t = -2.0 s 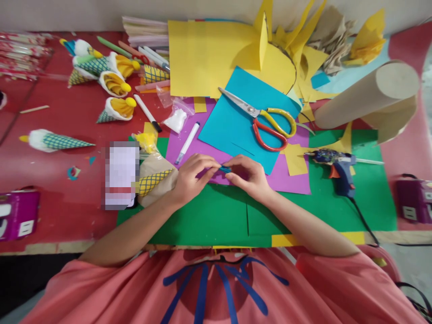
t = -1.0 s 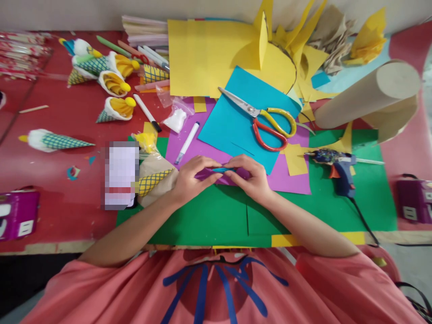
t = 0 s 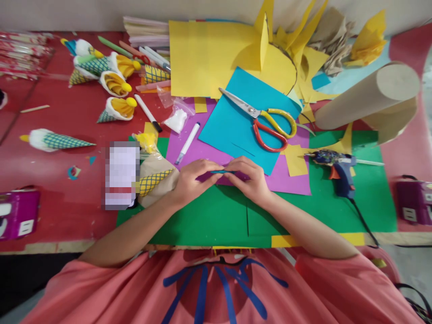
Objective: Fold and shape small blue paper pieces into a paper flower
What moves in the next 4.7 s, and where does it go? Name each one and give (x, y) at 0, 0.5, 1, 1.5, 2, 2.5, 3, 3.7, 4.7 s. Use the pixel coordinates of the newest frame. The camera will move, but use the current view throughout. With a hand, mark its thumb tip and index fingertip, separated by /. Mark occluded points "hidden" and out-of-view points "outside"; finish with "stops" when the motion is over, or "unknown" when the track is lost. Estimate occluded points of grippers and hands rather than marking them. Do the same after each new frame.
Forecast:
left hand: (221, 175)/(223, 170) (219, 172)/(219, 172) (218, 168)/(220, 166) (220, 171)/(220, 162) (220, 172)/(221, 171) (214, 166)/(216, 166) (219, 169)/(217, 174) (221, 173)/(220, 172) (221, 173)/(220, 167)
right hand: (225, 174)/(222, 172) (224, 175)/(222, 175) (226, 170)/(225, 170) (229, 171)/(227, 173) (224, 172)/(224, 179) (227, 166)/(227, 174) (235, 159)/(230, 165) (227, 169)/(224, 162) (224, 172)/(222, 161)

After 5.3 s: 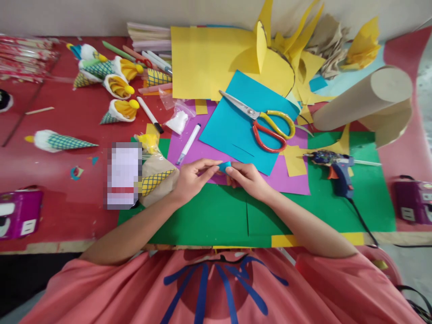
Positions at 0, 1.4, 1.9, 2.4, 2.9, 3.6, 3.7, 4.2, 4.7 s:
small blue paper piece: (224, 167) (222, 190) (231, 166) (226, 174) (223, 179) stops
white marker with blue end: (189, 145) (189, 145) (191, 143) (225, 165) stops
left hand: (218, 168)/(220, 162) (220, 181)/(223, 178) (197, 150)/(195, 141) (222, 170)/(223, 160) (224, 171)/(220, 164) (224, 170)/(220, 163) (224, 171)/(221, 160) (224, 174)/(219, 164) (224, 172)/(220, 167)
right hand: (226, 168)/(230, 183) (222, 186)/(225, 190) (233, 161)/(236, 167) (228, 167)/(228, 171) (224, 171)/(225, 176) (225, 169)/(226, 174) (225, 169)/(224, 173) (226, 170)/(222, 170) (222, 171)/(224, 174)

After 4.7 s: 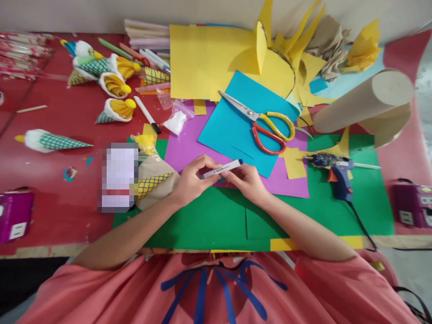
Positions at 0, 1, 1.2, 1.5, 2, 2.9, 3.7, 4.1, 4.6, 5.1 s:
small blue paper piece: (221, 180) (225, 178) (226, 180) (225, 180) (225, 178) (225, 175) (225, 174) (225, 174) (226, 170) (222, 167)
white marker with blue end: (222, 169) (219, 177) (220, 178) (220, 181) (222, 179) (221, 175) (222, 176) (220, 171) stops
left hand: (222, 175)/(219, 170) (220, 175)/(219, 161) (219, 177)/(223, 153) (217, 181)/(222, 156) (218, 179)/(216, 155) (219, 174)/(218, 150) (221, 173)/(219, 153) (221, 172)/(214, 155) (218, 173)/(214, 167) (216, 171)/(209, 167)
right hand: (221, 173)/(223, 177) (222, 174)/(220, 176) (222, 175)/(221, 176) (222, 179)/(223, 179) (222, 175)/(224, 177) (223, 173)/(224, 176) (226, 173)/(222, 176) (219, 179)/(217, 172) (221, 175)/(220, 169) (222, 173)/(221, 163)

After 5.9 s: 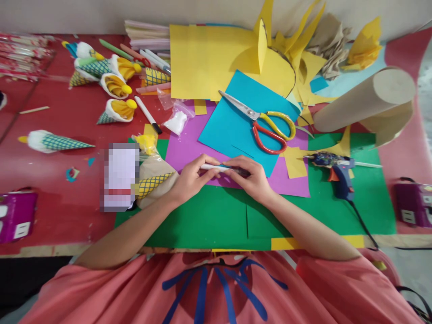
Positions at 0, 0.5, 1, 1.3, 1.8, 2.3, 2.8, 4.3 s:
small blue paper piece: (223, 168) (223, 168) (224, 169) (225, 168) (222, 169) (221, 172) (219, 162) (219, 177)
white marker with blue end: (219, 168) (218, 169) (220, 171) (221, 171) (218, 170) (216, 173) (217, 167) (233, 140)
right hand: (225, 171)/(221, 164) (226, 172)/(223, 171) (228, 165)/(227, 168) (229, 165)/(227, 168) (223, 173)/(221, 171) (223, 175)/(220, 176) (226, 170)/(224, 159) (226, 184)/(218, 181)

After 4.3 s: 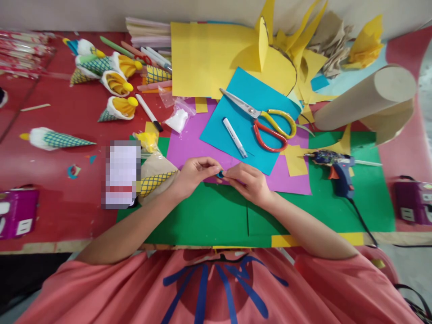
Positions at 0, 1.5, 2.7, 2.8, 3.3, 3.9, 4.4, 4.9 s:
left hand: (222, 169)/(220, 169) (222, 176)/(220, 157) (222, 172)/(219, 162) (222, 173)/(219, 163) (222, 172)/(219, 164) (216, 163)/(217, 158) (218, 167)/(219, 159) (217, 171)/(218, 169)
right hand: (227, 181)/(220, 178) (229, 168)/(229, 165) (226, 175)/(222, 163) (226, 173)/(223, 162) (226, 174)/(224, 163) (225, 175)/(224, 160) (228, 172)/(227, 157) (225, 175)/(223, 169)

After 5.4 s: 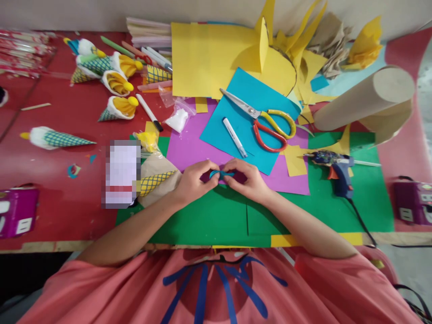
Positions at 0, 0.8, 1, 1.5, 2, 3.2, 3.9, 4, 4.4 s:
left hand: (217, 173)/(218, 174) (217, 167)/(218, 163) (219, 170)/(221, 162) (219, 171)/(220, 161) (218, 170)/(217, 166) (219, 166)/(214, 165) (220, 170)/(218, 158) (220, 171)/(217, 159) (216, 170)/(219, 166)
right hand: (224, 178)/(222, 174) (224, 181)/(224, 172) (225, 177)/(228, 169) (230, 173)/(228, 169) (224, 178)/(225, 172) (224, 177)/(223, 170) (222, 182)/(223, 171) (221, 182)/(222, 171) (227, 168)/(228, 161)

